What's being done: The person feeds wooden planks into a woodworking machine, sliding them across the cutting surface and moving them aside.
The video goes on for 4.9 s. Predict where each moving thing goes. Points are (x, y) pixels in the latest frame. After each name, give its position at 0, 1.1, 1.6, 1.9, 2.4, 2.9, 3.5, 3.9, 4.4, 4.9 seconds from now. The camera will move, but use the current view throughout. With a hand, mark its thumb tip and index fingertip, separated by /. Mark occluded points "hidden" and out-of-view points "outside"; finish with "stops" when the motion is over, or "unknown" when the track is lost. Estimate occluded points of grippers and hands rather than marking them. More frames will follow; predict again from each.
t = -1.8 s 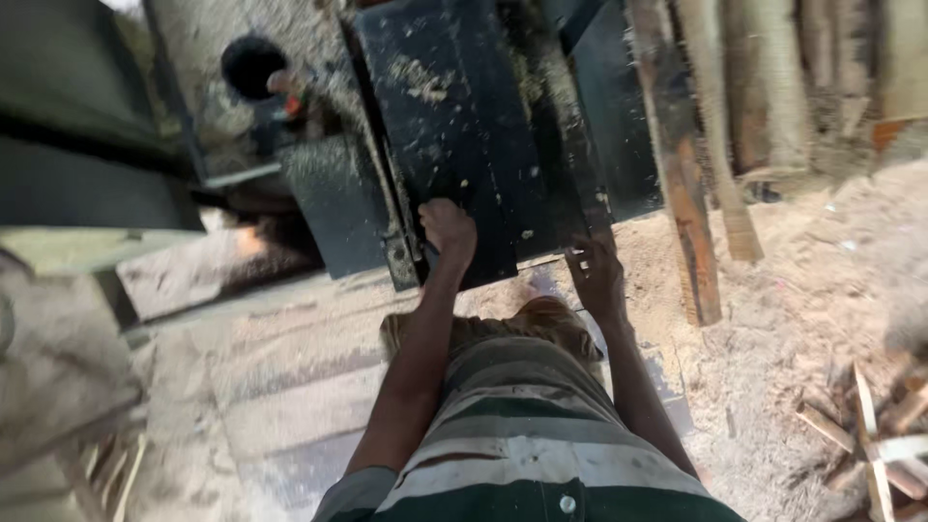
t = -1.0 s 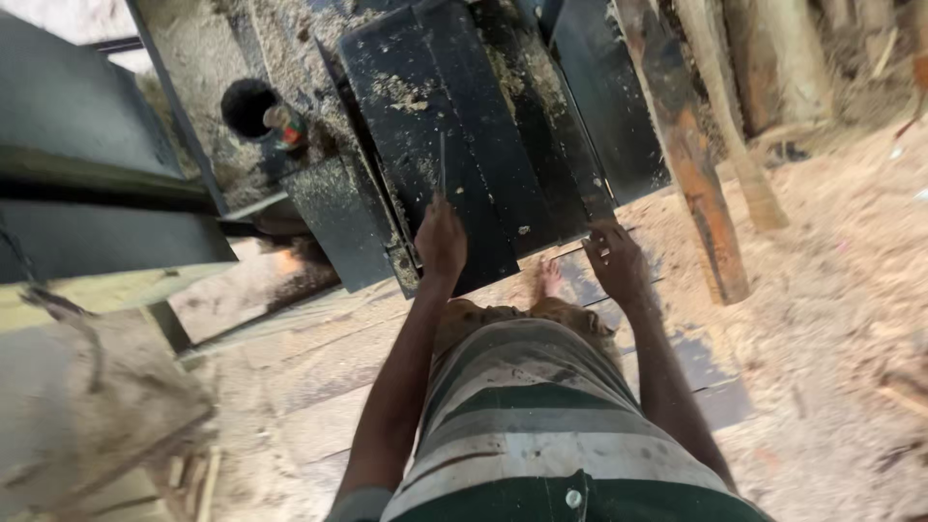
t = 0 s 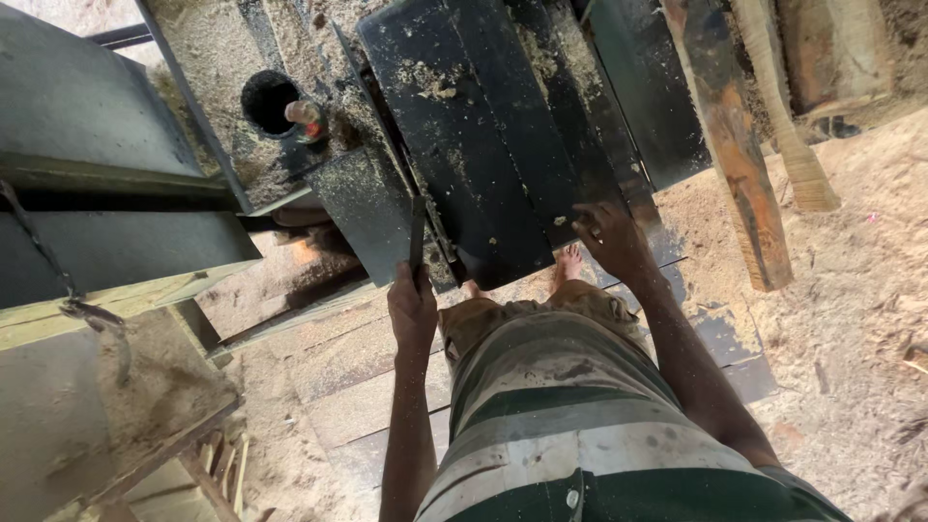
flat dark metal tool: (418, 239) (374, 207) hidden hidden hidden (187, 203) (50, 40) (53, 77) (306, 119) (446, 142)
left hand: (420, 267)/(418, 267) (389, 224)/(394, 225) (318, 201)/(318, 202) (323, 188)/(329, 191) (282, 236)/(283, 231) (249, 208)/(222, 198) (83, 40)/(51, 22) (40, 61)/(12, 47) (253, 98)/(242, 91) (472, 156)/(461, 156)
right hand: (577, 225)/(578, 208) (597, 225)/(602, 209) (548, 220)/(553, 206) (542, 221)/(544, 206) (543, 244)/(548, 233) (540, 213)/(545, 196) (818, 54)/outside (713, 162)/(736, 136) (755, 159)/(762, 149) (713, 212)/(719, 200)

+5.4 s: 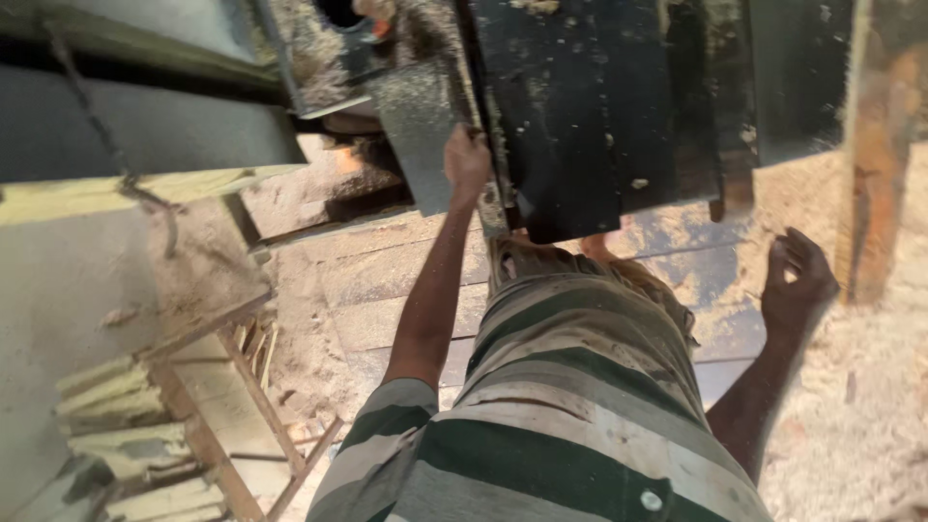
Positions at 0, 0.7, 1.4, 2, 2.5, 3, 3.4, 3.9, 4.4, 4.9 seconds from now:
narrow plank with dark and orange bark: (877, 152) (909, 66) (788, 233) (733, 249) (751, 154) (811, 116) (848, 101) (778, 8) outside outside
wide pale wood slab: outside outside outside outside outside outside outside outside outside (798, 55)
left hand: (479, 138)/(472, 142) (586, 231)/(582, 222) (725, 381)/(719, 382) (715, 374)/(707, 368) (691, 254)/(683, 261) (728, 256)/(708, 223) (700, 245)/(701, 207) (685, 165)/(680, 128) (662, 98)/(661, 58) (765, 192)/(725, 183)
right hand: (774, 242)/(783, 231) (781, 204)/(860, 155) (706, 303)/(722, 267) (657, 262)/(664, 252) (660, 106)/(693, 75) (643, 42)/outside (678, 157)/(701, 120) (647, 73)/(667, 39) (864, 76)/outside (760, 174)/(816, 141)

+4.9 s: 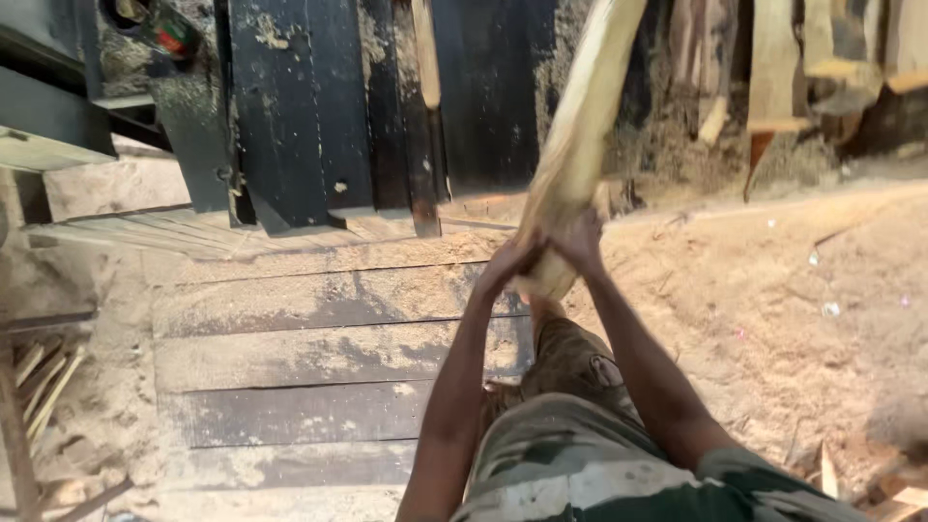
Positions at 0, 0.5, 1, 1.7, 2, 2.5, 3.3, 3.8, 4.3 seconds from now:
narrow plank with dark and orange bark: (426, 51) (426, 51) (426, 51) (426, 51) (426, 51) (426, 51) (426, 51) (538, 140) (457, 278)
wide pale wood slab: (583, 138) (486, 291) (434, 296) (474, 147) (468, 121) (456, 100) (447, 82) (627, 107) (627, 107)
left hand: (537, 244)/(517, 235) (496, 434)/(488, 428) (470, 436)/(466, 439) (489, 267)/(455, 239) (455, 172)/(420, 143) (434, 225)/(422, 180) (408, 134)/(401, 124) (492, 265)/(504, 265) (458, 470)/(459, 471)
right hand: (540, 230)/(590, 208) (507, 373)/(520, 338) (472, 367)/(483, 332) (502, 216)/(512, 183) (466, 117)/(479, 104) (465, 147)/(482, 122) (473, 82)/(501, 43) (498, 264)/(517, 238) (430, 335)/(462, 293)

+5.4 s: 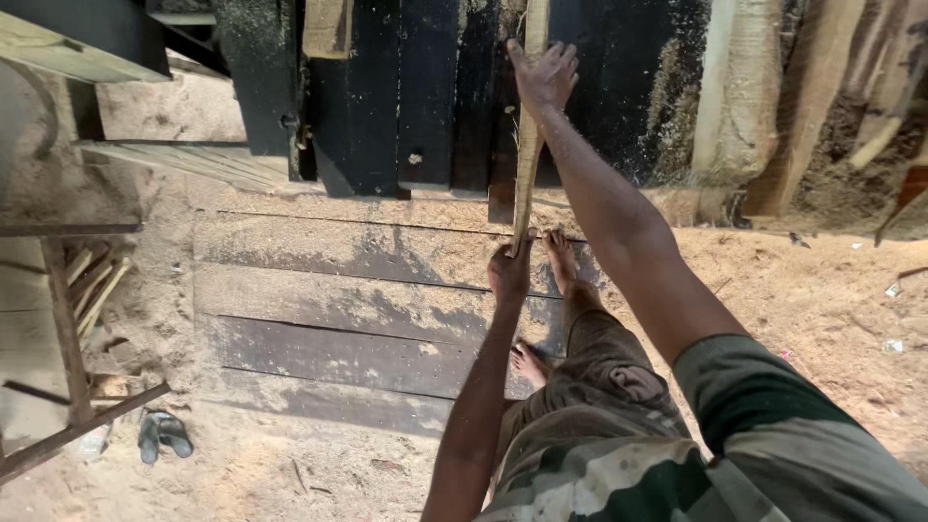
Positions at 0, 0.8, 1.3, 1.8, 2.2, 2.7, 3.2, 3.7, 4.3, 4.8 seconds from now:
narrow plank with dark and orange bark: (531, 116) outside outside outside outside outside stops
thin tan plank with flared end: (809, 109) (809, 109) (809, 109) (809, 109) (809, 109) (809, 109) (809, 109) (809, 109) (809, 109) (743, 83)
wide pale wood slab: (740, 90) (740, 90) (721, 67) (563, 179) (499, 216) (512, 114) (536, 79) (525, 30) outside hidden
left hand: (536, 239)/(516, 251) (542, 102)/(519, 65) (570, 60)/(509, 11) (516, 323)/(514, 312) (495, 368)/(497, 357) (504, 245)/(474, 216) (521, 105)/(500, 70) (502, 172)/(508, 150) (499, 63)/(501, 56) (605, 171)/(600, 157)
right hand: (515, 52)/(563, 42) (516, 32)/(551, 10) (678, 84)/(762, 35) (566, 225)/(593, 199) (492, 246)/(516, 219) (513, 179)/(523, 158) (544, 65)/(555, 53) (546, 126)/(557, 99) outside (670, 175)/(704, 149)

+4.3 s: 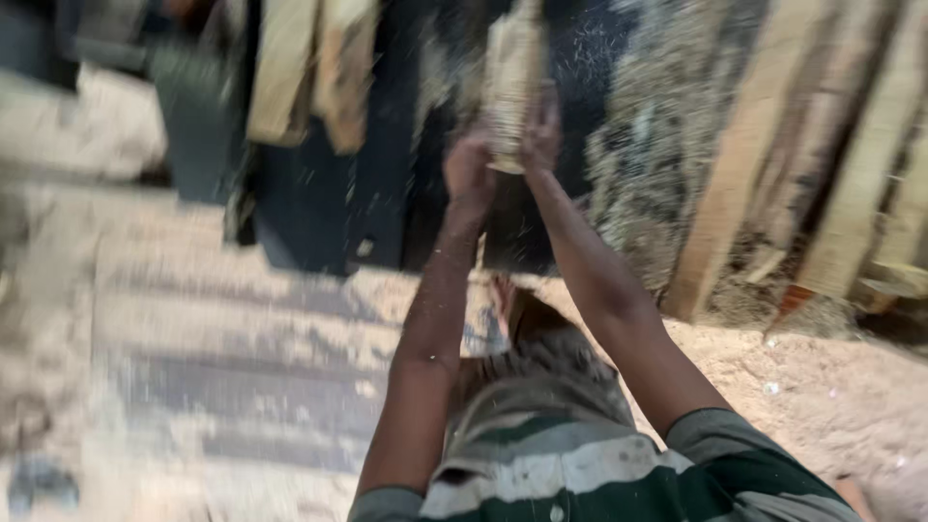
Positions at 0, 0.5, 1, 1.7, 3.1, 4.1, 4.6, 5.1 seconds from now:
thin tan plank with flared end: (747, 160) (708, 208) (509, 289) (470, 234) (506, 93) hidden hidden hidden
wide pale wood slab: (512, 90) hidden hidden (658, 170) (671, 143) (453, 266) (462, 226) (504, 168)
left hand: (487, 156)/(490, 151) (582, 270)/(576, 252) (447, 438)/(443, 426) (464, 432)/(456, 422) (503, 134)/(481, 88) (444, 408)/(446, 394) (457, 355)/(442, 334) (526, 228)/(480, 170)
right hand: (537, 98)/(546, 82) (634, 265)/(664, 244) (484, 324)/(502, 308) (446, 247)/(475, 231) (599, 204)/(667, 201) (424, 310)/(460, 274) (441, 252)/(483, 235) (486, 115)/(535, 110)

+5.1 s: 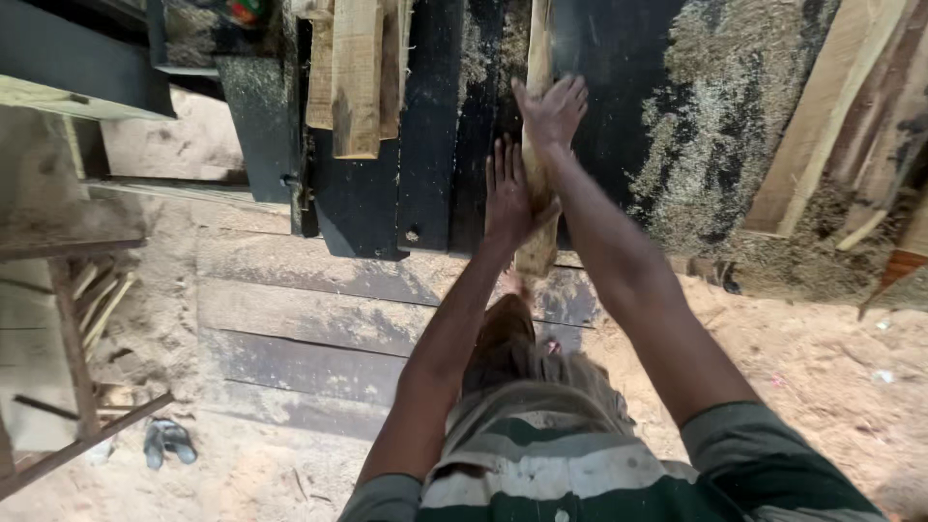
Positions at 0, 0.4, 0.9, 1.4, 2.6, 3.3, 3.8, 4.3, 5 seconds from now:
wide pale wood slab: (539, 138) (528, 118) (546, 53) (528, 28) hidden hidden hidden hidden hidden
wavy-edged yellowish plank: hidden hidden hidden (755, 18) (520, 297) (470, 248) (494, 151) (516, 79) (528, 110)
left hand: (566, 201)/(514, 142) (515, 241)/(512, 200) (526, 141)/(529, 100) (508, 119)/(494, 110) (490, 435)/(486, 411) (459, 403)/(464, 391) (518, 311)/(474, 264) (542, 188)/(494, 131) (507, 206)/(510, 168)
right hand: (518, 83)/(572, 73) (548, 194)/(554, 168) (567, 88)/(570, 70) (639, 120)/(673, 95) (496, 298)/(538, 268) (446, 266)/(484, 236) (476, 242)/(509, 220) (496, 115)/(529, 106) (550, 150)/(552, 132)

